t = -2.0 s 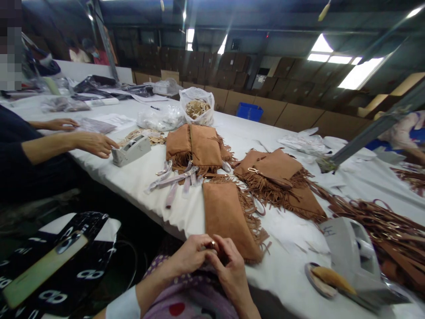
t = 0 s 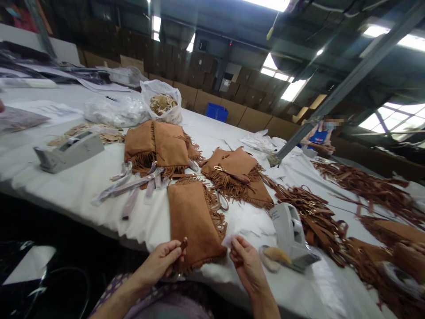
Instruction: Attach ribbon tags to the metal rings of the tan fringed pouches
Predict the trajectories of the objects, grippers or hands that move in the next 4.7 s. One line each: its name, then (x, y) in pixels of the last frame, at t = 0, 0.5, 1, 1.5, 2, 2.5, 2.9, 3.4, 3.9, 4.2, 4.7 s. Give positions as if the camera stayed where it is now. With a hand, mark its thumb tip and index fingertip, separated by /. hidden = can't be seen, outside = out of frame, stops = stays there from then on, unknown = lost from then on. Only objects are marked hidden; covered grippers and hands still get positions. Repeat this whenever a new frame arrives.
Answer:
translucent white wrapping strip: (229, 239) (185, 260) (181, 262) (196, 248) (205, 240) (198, 241) (190, 246) (180, 255) (149, 294) (152, 290) (157, 274)
left hand: (184, 246)/(186, 256) (182, 248)/(187, 253) (180, 248)/(180, 256) (181, 243)/(179, 255) (182, 245)/(182, 250) (183, 248)/(184, 252) (178, 251)/(177, 237) (163, 243)/(163, 247) (163, 273)/(163, 281) (165, 275)/(169, 270) (163, 273)/(160, 267)
right hand: (232, 240)/(230, 238) (186, 262)/(182, 259) (180, 265)/(182, 270) (194, 246)/(192, 254) (204, 239)/(206, 244) (197, 241)/(198, 259) (187, 247)/(187, 261) (178, 256)/(178, 255) (173, 284)/(164, 272) (180, 268)/(173, 259) (173, 266)/(166, 261)

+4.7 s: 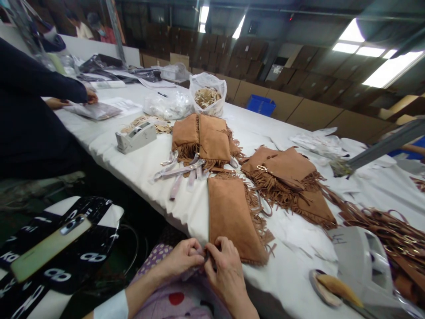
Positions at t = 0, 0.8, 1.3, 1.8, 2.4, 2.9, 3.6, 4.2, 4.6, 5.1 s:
translucent white wrapping strip: (197, 260) (203, 265) (197, 265) (197, 268) (194, 266) (197, 252) (200, 257) (200, 259) (193, 267) (200, 261)
left hand: (203, 260)/(199, 254) (207, 242)/(206, 247) (203, 241)/(204, 251) (207, 247)/(202, 250) (206, 245)/(200, 248) (203, 250)/(206, 261) (199, 253)/(205, 255) (193, 269)/(207, 258) (175, 281)/(188, 272) (206, 254)/(205, 263)
right hand: (212, 257)/(206, 250) (214, 263)/(209, 268) (201, 260)/(197, 274) (204, 259)/(197, 272) (203, 249)/(200, 258) (203, 249)/(198, 260) (203, 250)/(200, 256) unknown

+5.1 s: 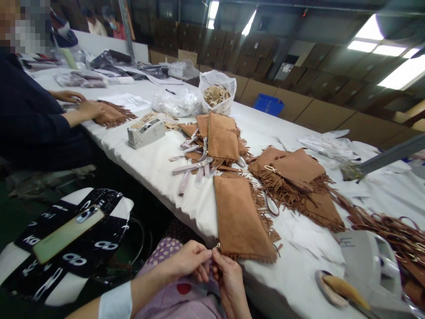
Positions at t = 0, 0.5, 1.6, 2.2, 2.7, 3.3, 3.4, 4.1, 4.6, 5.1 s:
tan fringed pouch: (241, 218) (241, 219) hidden hidden (235, 225) (239, 220) stops
piece of clear tape: hidden hidden hidden outside outside (219, 265) (214, 260) (210, 253) stops
right hand: (213, 247)/(212, 261) (213, 249)/(212, 263) outside/(418, 318) outside outside (227, 265)/(222, 274) (219, 259)/(215, 267) (213, 252)/(215, 269) stops

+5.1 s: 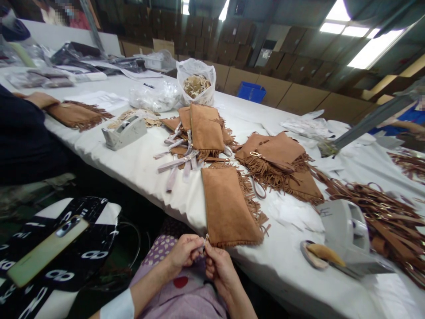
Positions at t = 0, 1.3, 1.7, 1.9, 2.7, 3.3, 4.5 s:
tan fringed pouch: (228, 207) (227, 207) (228, 208) (228, 208) (228, 209) (229, 209) (236, 211)
left hand: (205, 237)/(201, 250) (201, 237)/(198, 240) (201, 243)/(201, 242) (199, 245)/(203, 239) (198, 240)/(193, 248) (198, 237)/(193, 246) (223, 208)/(218, 211)
right hand: (207, 240)/(207, 256) (199, 244)/(195, 253) (200, 243)/(196, 255) (201, 243)/(196, 255) (215, 241)/(207, 251) (273, 225)/(266, 228) (276, 233)/(270, 236)

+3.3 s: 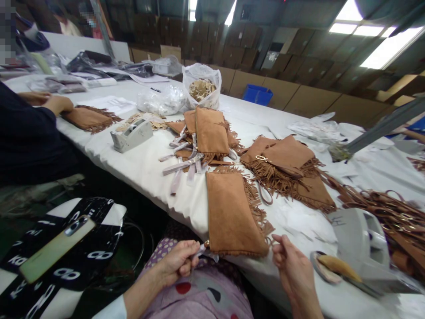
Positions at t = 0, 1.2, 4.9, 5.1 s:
tan fringed pouch: (233, 214) (245, 217) (173, 138) (173, 138)
left hand: (201, 242)/(196, 251) (227, 214)/(223, 216) (179, 179)/(181, 175) (179, 182)/(182, 177)
right hand: (281, 234)/(273, 236) (283, 242)/(277, 244) unknown

